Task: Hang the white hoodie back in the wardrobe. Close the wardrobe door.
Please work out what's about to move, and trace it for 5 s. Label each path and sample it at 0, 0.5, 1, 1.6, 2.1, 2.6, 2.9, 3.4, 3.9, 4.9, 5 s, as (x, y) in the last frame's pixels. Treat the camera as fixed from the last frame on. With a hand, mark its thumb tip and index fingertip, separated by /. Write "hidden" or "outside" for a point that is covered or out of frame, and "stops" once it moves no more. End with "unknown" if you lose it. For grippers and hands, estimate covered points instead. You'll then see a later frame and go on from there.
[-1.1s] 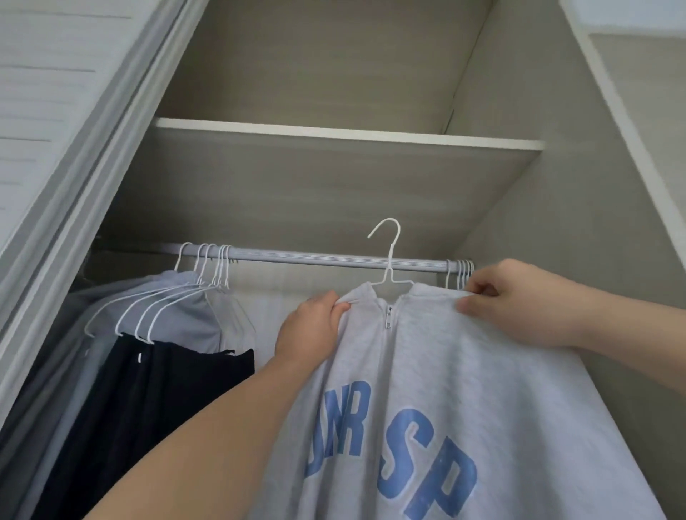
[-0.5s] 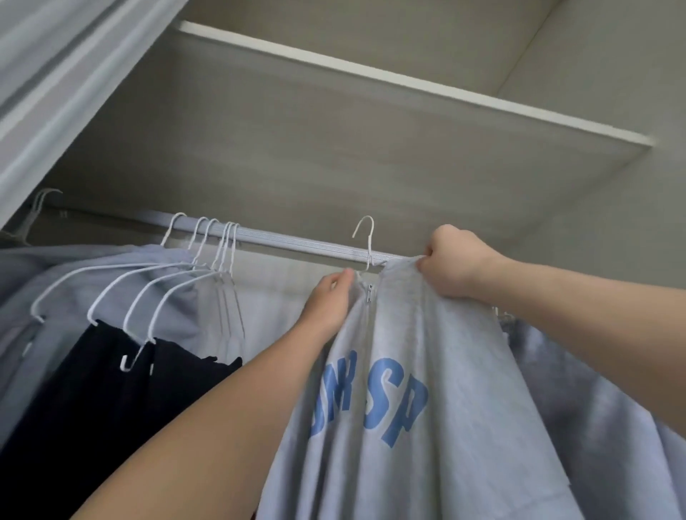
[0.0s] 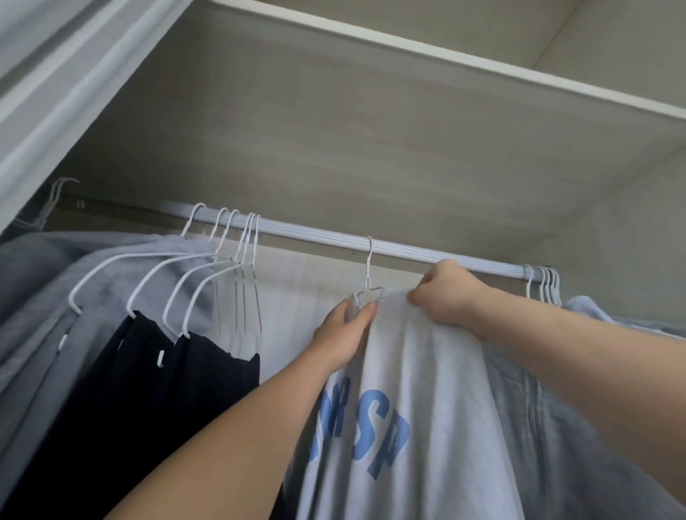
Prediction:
white hoodie with blue letters on a hanger: (402, 418) (438, 441) (578, 462) (619, 476) (477, 497) stops
bunch of black and grey trousers on hangers: (123, 407) (123, 407) (123, 407) (123, 407) (123, 407) (123, 407) (201, 455) (331, 451) (373, 441) (318, 459) (328, 459)
bunch of grey tops on hangers: (70, 300) (70, 300) (70, 300) (70, 300) (70, 300) (70, 300) (70, 300) (70, 300) (180, 407) (209, 436) (211, 433)
left hand: (378, 297)/(368, 297) (389, 300)/(389, 306) (515, 316)/(506, 333) (564, 327)/(549, 328) (456, 343)/(436, 305) (217, 282)/(208, 262) (206, 268)/(203, 278) (318, 287)/(309, 303) (217, 270)/(201, 267) (298, 292)/(269, 309) (294, 283)/(263, 298)
right hand: (414, 293)/(419, 298) (404, 334)/(413, 279) (536, 384)/(546, 305) (572, 382)/(585, 312) (476, 319)/(485, 285) (329, 295)/(324, 284) (290, 293)/(283, 292) (326, 263)/(318, 282) (337, 282)/(334, 281) (313, 274)/(306, 291) (328, 258)/(318, 279)

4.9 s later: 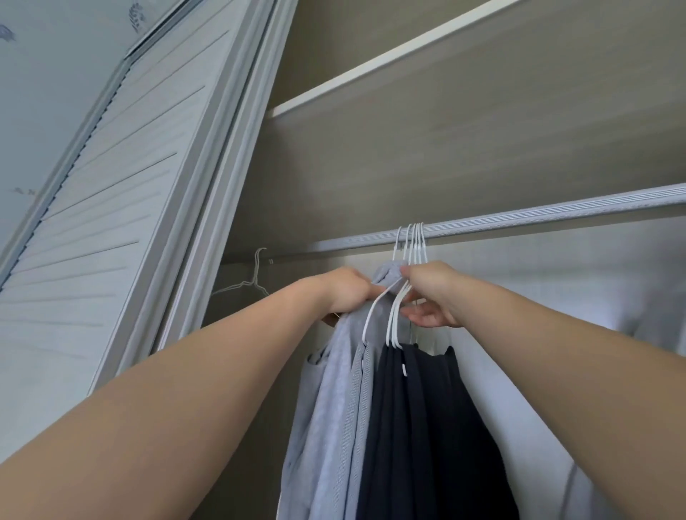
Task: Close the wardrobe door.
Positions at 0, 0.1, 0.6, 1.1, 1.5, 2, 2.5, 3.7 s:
bunch of grey tops on hangers: (327, 397) (328, 395) (330, 362) (330, 362) (330, 362) (330, 362) hidden hidden
white louvred sliding wardrobe door: (113, 231) (113, 231) (113, 231) (113, 231) (98, 279) (113, 294) (151, 296) (409, 354)
left hand: (390, 290)/(375, 307) (384, 284)/(368, 300) (292, 131)/(295, 130) (56, 271)/(65, 247) (49, 322)/(42, 292) (57, 331)/(46, 302) (89, 343)/(75, 307) (520, 419)/(370, 313)
right hand: (402, 272)/(400, 287) (408, 255)/(413, 274) (332, 200)/(343, 154) outside outside/(37, 290) (16, 374)/(64, 290) (77, 397)/(134, 296) unknown

